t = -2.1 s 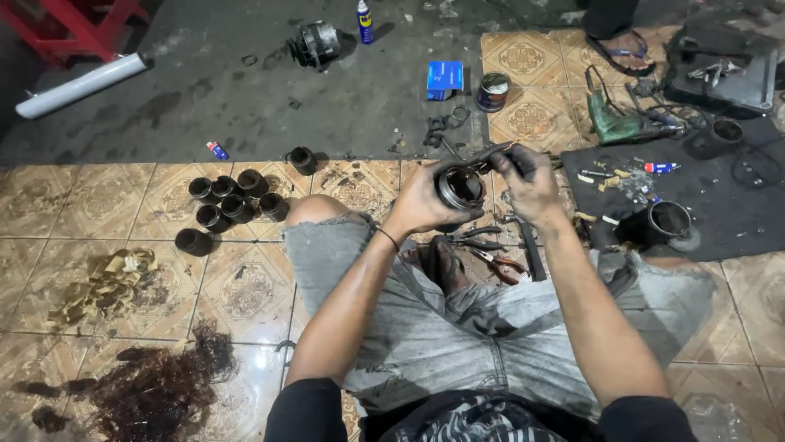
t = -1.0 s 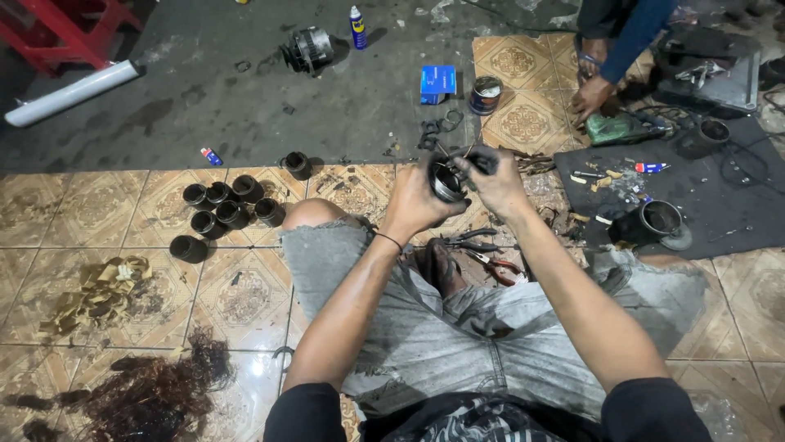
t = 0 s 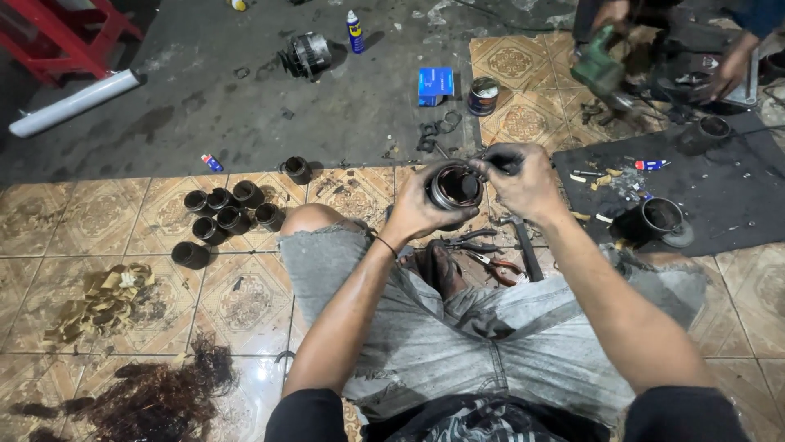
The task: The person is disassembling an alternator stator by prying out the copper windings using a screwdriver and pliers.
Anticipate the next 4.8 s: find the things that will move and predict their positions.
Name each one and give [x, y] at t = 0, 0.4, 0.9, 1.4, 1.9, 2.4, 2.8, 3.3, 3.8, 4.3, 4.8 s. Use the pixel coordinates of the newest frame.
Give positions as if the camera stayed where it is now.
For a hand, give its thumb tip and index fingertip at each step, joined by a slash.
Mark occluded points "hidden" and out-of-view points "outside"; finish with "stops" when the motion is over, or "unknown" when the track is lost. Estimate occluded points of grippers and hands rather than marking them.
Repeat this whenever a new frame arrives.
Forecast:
black cylindrical stator housing: [455, 187] [444, 183] [454, 192] [447, 193] [438, 204] [405, 183] [404, 191] [405, 192] [405, 194] [402, 192] [390, 176]
strand of copper winding wire: [481, 161] [503, 137] [489, 158] [633, 35] [469, 118] [329, 148] [325, 134] [359, 131] hidden hidden hidden
left hand: [472, 215]/[462, 168] [469, 210]/[453, 153] [476, 220]/[464, 165] [472, 218]/[461, 192] [461, 189]/[447, 187] [393, 154]/[386, 168] [397, 160]/[378, 166] [398, 155]/[386, 164] [404, 172]/[411, 169] [396, 167]/[400, 164] [383, 150]/[380, 152]
right hand: [480, 165]/[481, 165] [476, 166]/[476, 162] [478, 175]/[476, 175] [467, 197]/[468, 188] [474, 176]/[477, 162] [416, 212]/[415, 215] [404, 224]/[410, 231] [402, 222]/[408, 231] [405, 224]/[404, 219] [400, 217]/[399, 207] [426, 226]/[445, 218]

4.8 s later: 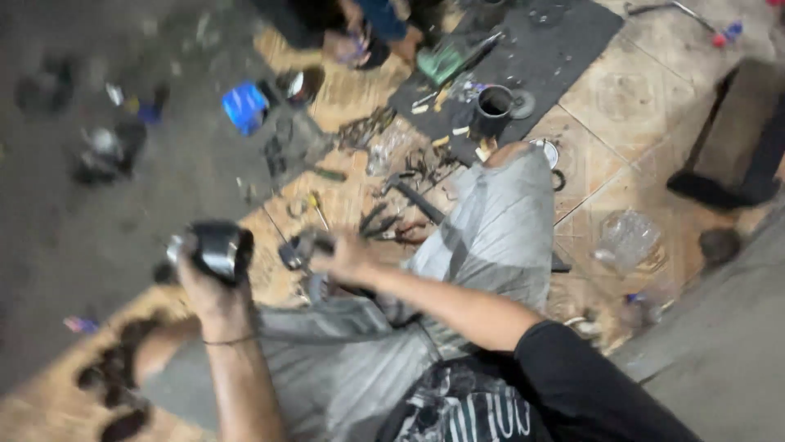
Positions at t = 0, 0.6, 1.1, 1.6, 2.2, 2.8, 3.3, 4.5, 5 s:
black cylindrical stator housing: [218, 250] [198, 262] [215, 258] [200, 266] [222, 260] [231, 249] [232, 245] [226, 267] [183, 274]
orange-handled needle-nose pliers: [406, 232] [401, 237] [398, 240] [329, 271] [289, 288] [277, 289] [277, 293] [306, 300] [311, 359]
left hand: [190, 233]/[192, 233] [161, 240]/[169, 239] [183, 242]/[185, 243] [158, 255]/[174, 251] [190, 243]/[194, 241] [207, 236]/[216, 236] [207, 229]/[214, 231] [196, 253]/[211, 236] [133, 264]/[160, 238]
right hand: [299, 264]/[321, 240] [404, 251]/[405, 238] [396, 234]/[405, 243] [370, 256]/[353, 252] [307, 288]/[311, 282] [299, 279]/[306, 280] [289, 283]/[303, 294] [323, 303]/[334, 310] [337, 368]/[348, 367]

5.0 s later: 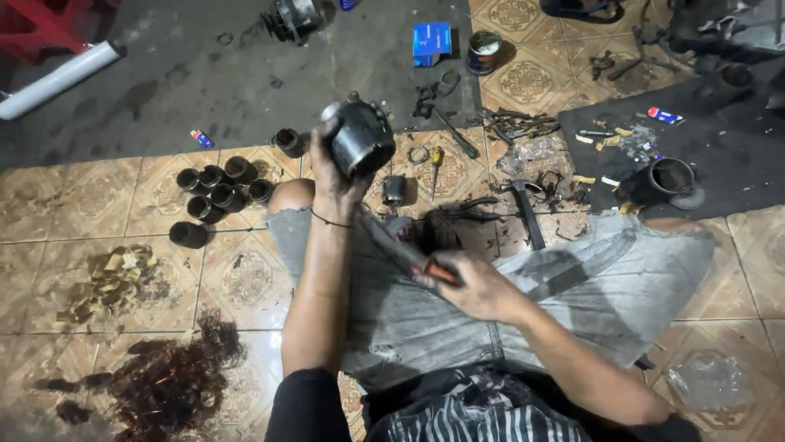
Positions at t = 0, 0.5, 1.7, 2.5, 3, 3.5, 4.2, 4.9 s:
black cylindrical stator housing: [359, 138] [430, 182] [447, 198] [449, 202] [441, 200] [452, 209] [451, 217] [454, 216]
orange-handled needle-nose pliers: [424, 265] [497, 193] [507, 214] [556, 193] [664, 115] [497, 215] [507, 216] [501, 239]
left hand: [336, 107]/[355, 99] [443, 217]/[424, 127] [455, 233]/[452, 138] [451, 240]/[449, 144] [451, 235]/[441, 137] [457, 247]/[445, 142] [452, 253]/[447, 157] [457, 251]/[472, 196]
right hand: [429, 288]/[438, 293] [501, 215]/[512, 212] [508, 234]/[521, 228] [566, 202]/[576, 185] [690, 131]/[688, 125] [496, 231]/[505, 226] [510, 232]/[519, 233] [504, 256]/[514, 255]

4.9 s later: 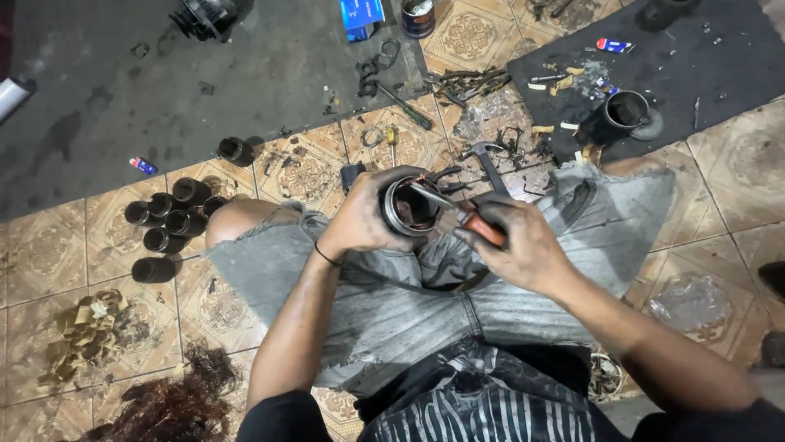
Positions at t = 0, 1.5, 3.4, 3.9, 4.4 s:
black cylindrical stator housing: [410, 206] [414, 197] [425, 259] [404, 265] [406, 267]
orange-handled needle-nose pliers: [466, 217] [460, 213] [509, 217] [547, 253] [530, 236]
left hand: [420, 242]/[425, 181] [427, 228]/[424, 169] [422, 292]/[445, 246] [388, 302]/[430, 256] [396, 303]/[430, 271]
right hand: [471, 235]/[482, 231] [464, 231]/[475, 234] [571, 211]/[530, 197] [590, 264]/[559, 241] [582, 240]/[552, 226]

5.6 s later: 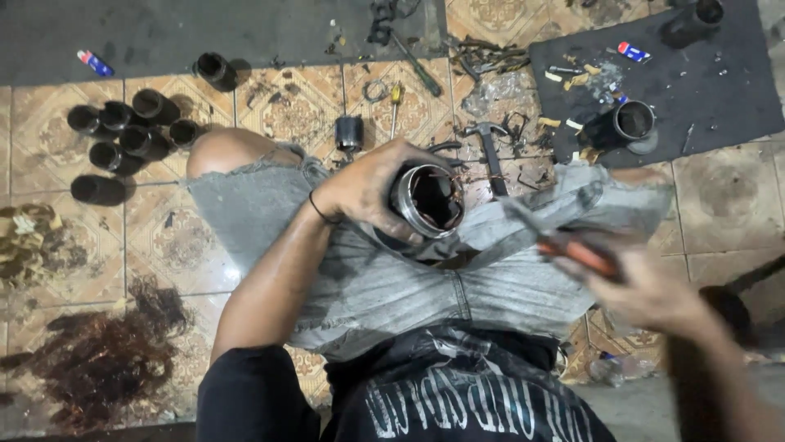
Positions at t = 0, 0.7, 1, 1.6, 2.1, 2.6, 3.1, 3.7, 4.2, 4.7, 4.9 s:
black cylindrical stator housing: [427, 200] [428, 222] [414, 191] [430, 189] [432, 198] [441, 193] [435, 172] [446, 172] [444, 171] [434, 170] [424, 161]
orange-handled needle-nose pliers: [558, 244] [536, 250] [569, 276] [491, 208] [516, 242] [524, 219] [524, 221] [514, 210] [499, 200] [484, 211] [518, 212]
left hand: [412, 242]/[442, 172] [413, 254]/[439, 209] [409, 227]/[428, 173] [430, 225]/[431, 166] [433, 232]/[443, 180] [443, 236]/[449, 166] [447, 214]/[442, 147] [457, 208]/[458, 147] [455, 209]/[458, 156] [448, 211]/[446, 134] [437, 202]/[441, 136]
right hand: [572, 268]/[556, 250] [557, 267]/[545, 273] [589, 296]/[578, 285] [488, 229]/[500, 222] [523, 264]/[530, 264] [538, 242]/[536, 242] [528, 247]/[532, 253] [506, 226]/[517, 225] [493, 214]/[510, 215] [502, 244]/[503, 213] [545, 257]/[532, 212]

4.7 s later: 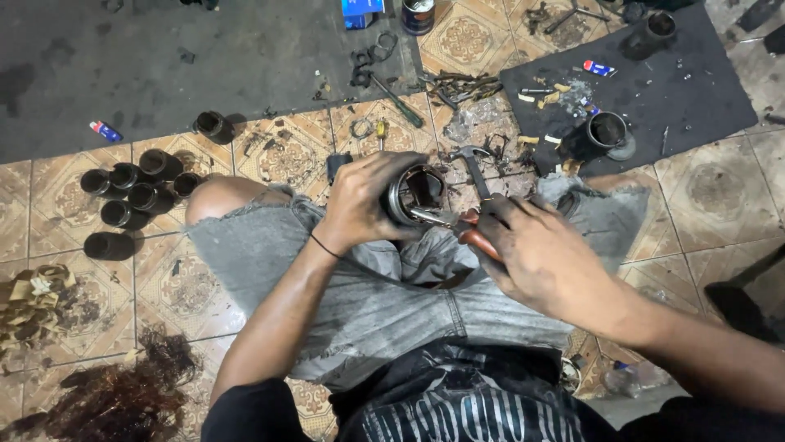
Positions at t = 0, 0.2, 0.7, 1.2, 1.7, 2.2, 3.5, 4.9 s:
black cylindrical stator housing: [415, 195] [405, 188] [380, 177] [394, 214] [394, 215] [321, 126] [372, 163] [387, 165]
orange-handled needle-nose pliers: [465, 228] [496, 227] [477, 252] [454, 234] [457, 234] [366, 171] [464, 188] [587, 18]
left hand: [431, 232]/[422, 162] [421, 224]/[417, 164] [405, 212]/[393, 177] [411, 264]/[402, 217] [416, 269]/[403, 221] [286, 108]/[296, 107] [397, 166]/[363, 112] [405, 202]/[392, 138]
right hand: [485, 257]/[483, 229] [526, 266]/[509, 225] [491, 263]/[481, 257] [431, 242]/[432, 236] [445, 235]/[442, 229] [372, 179]/[376, 193] [465, 211]/[476, 206] [599, 44]/[583, 38]

